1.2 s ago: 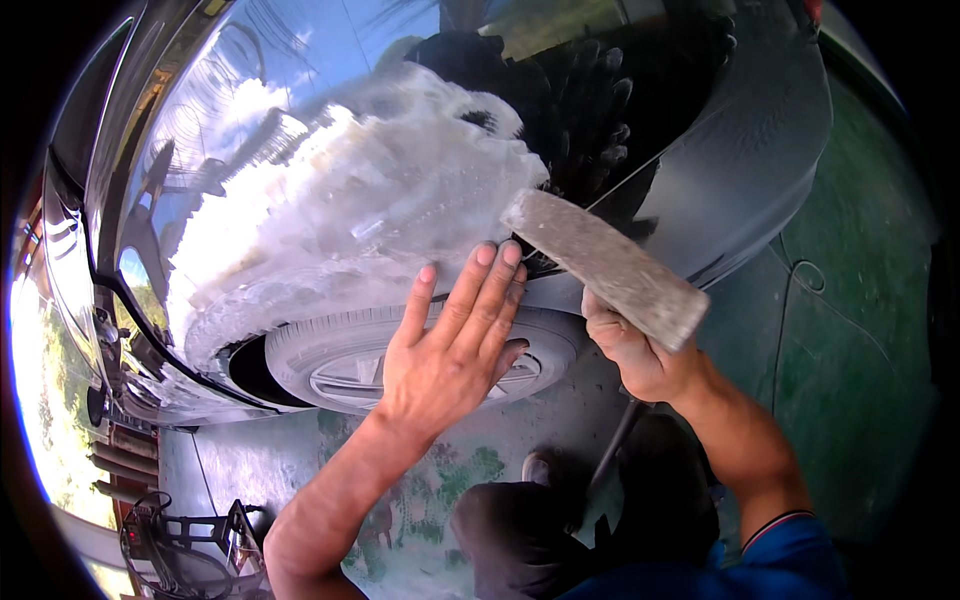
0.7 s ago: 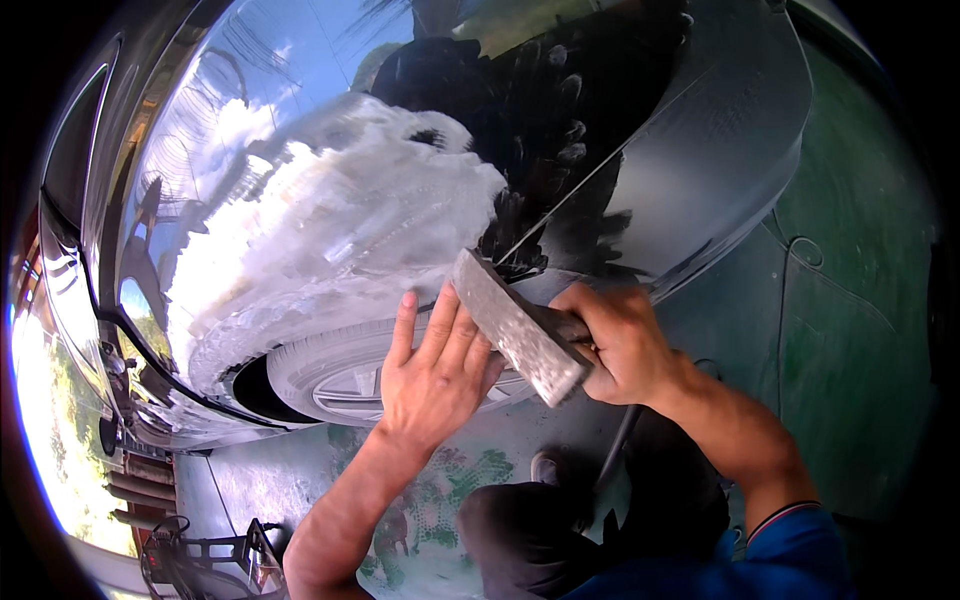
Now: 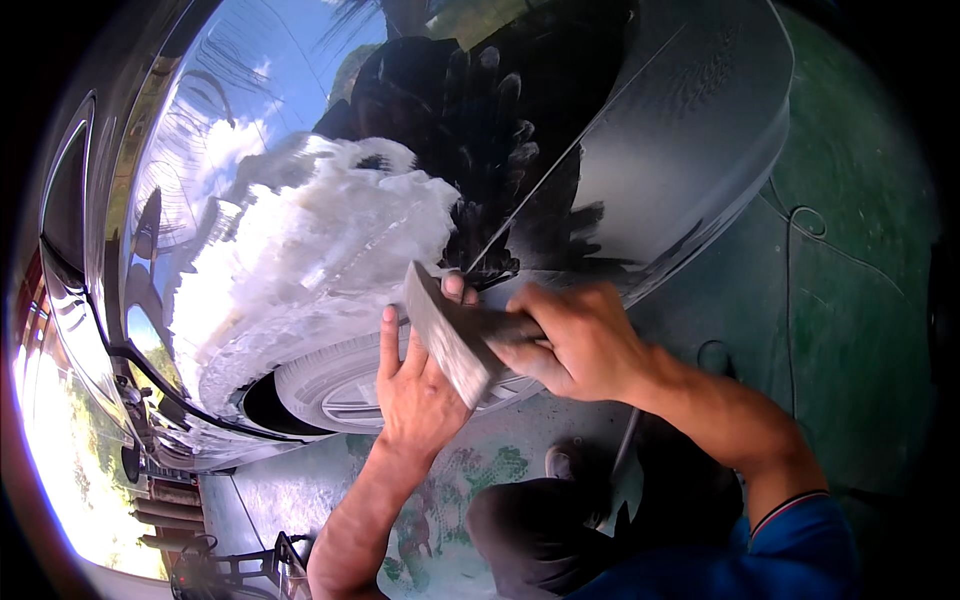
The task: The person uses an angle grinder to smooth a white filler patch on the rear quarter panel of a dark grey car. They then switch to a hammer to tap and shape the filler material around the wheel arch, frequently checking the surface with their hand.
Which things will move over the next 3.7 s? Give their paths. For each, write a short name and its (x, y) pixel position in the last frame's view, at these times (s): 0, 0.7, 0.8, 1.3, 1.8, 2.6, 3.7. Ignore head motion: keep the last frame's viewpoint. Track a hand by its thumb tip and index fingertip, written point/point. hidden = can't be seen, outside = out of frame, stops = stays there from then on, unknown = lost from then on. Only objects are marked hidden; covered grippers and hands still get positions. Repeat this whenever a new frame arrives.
metal body hammer: (458, 334) (485, 319) (496, 349) (462, 358) (574, 313) (708, 275) (454, 318)
left hand: (484, 356)/(470, 294) (481, 355)/(465, 297) (479, 357)/(466, 297) (481, 355)/(470, 296) (474, 345)/(458, 284) (477, 335)/(480, 258) (477, 361)/(461, 303)
right hand: (486, 359)/(528, 329) (512, 353)/(544, 322) (511, 359)/(543, 326) (486, 364)/(521, 329) (569, 354)/(582, 333) (694, 312)/(662, 333) (491, 360)/(517, 330)

